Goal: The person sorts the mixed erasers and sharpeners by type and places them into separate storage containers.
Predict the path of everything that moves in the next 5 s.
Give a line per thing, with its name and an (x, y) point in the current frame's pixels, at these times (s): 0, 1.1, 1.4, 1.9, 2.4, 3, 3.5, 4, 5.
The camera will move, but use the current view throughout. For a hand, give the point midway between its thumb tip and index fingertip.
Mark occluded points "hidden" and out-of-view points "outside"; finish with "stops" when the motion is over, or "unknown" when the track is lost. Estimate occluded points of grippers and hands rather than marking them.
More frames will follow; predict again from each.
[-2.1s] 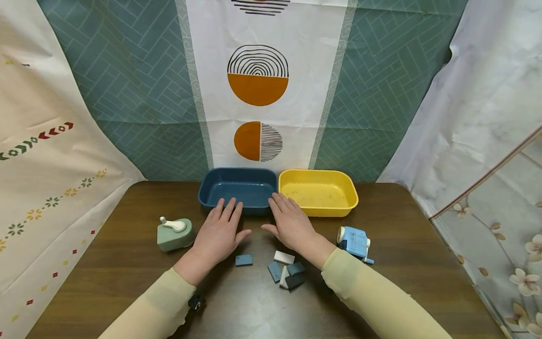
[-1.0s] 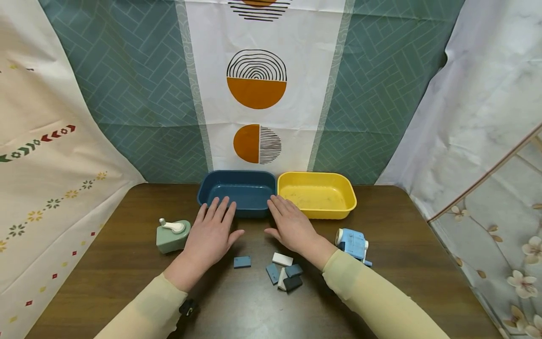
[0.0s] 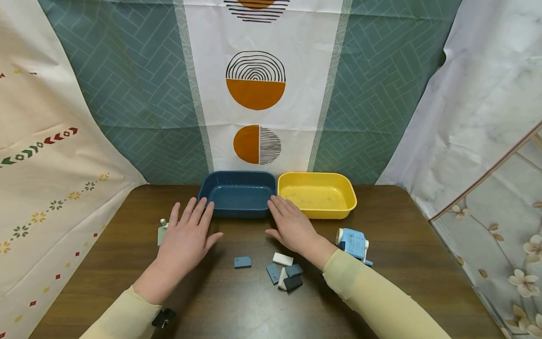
green hand-crank pencil sharpener: (163, 234) (163, 234) (163, 234) (163, 234) (163, 234) (163, 234) (163, 234) (176, 235) (191, 216)
left hand: (213, 220) (182, 224) (178, 225) (174, 228) (171, 229) (170, 232) (171, 234) (173, 231) (187, 213)

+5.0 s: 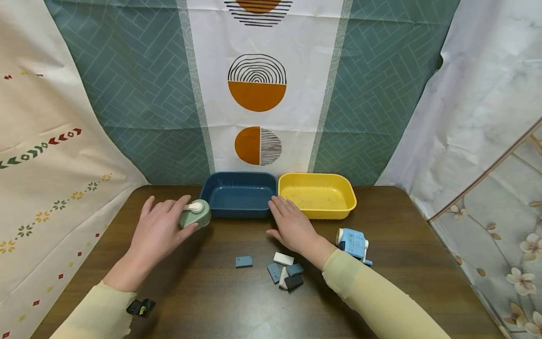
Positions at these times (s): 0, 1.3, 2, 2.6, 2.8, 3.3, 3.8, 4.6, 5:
green hand-crank pencil sharpener: (195, 215) (215, 190) (230, 195) (231, 195) (231, 194) (228, 191) stops
left hand: (190, 213) (210, 187) (225, 191) (223, 192) (222, 189) (219, 187) (219, 189) (218, 194) (212, 199)

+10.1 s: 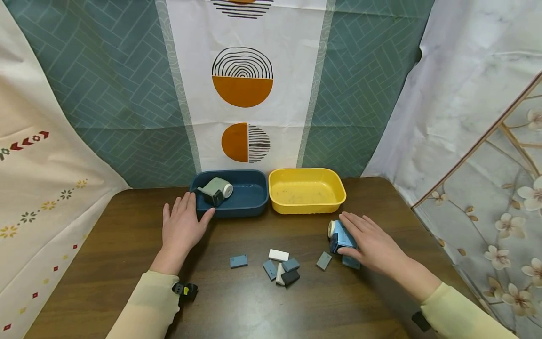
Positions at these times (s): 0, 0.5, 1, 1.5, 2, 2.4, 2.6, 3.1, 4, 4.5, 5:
light blue hand-crank pencil sharpener: (342, 235) (340, 237) (337, 238) (336, 237) (335, 238) (331, 237) (326, 235) (312, 228) (287, 214) (266, 199) (252, 192)
right hand: (338, 234) (338, 235) (338, 234) (336, 234) (335, 233) (331, 231) (327, 229) (315, 222) (290, 210) (268, 199) (255, 192)

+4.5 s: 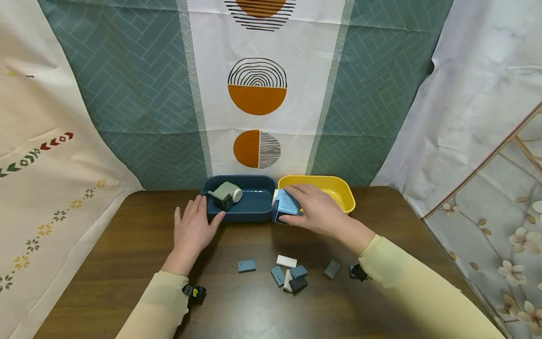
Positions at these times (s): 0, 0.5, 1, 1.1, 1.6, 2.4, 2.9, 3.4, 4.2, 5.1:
light blue hand-crank pencil sharpener: (285, 205) (271, 198) (264, 195) (262, 195) (254, 192) (250, 194) (250, 197) (251, 198) (251, 199) (255, 200)
right hand: (279, 205) (266, 197) (257, 195) (255, 195) (247, 191) (245, 194) (245, 196) (245, 198) (245, 197) (259, 194)

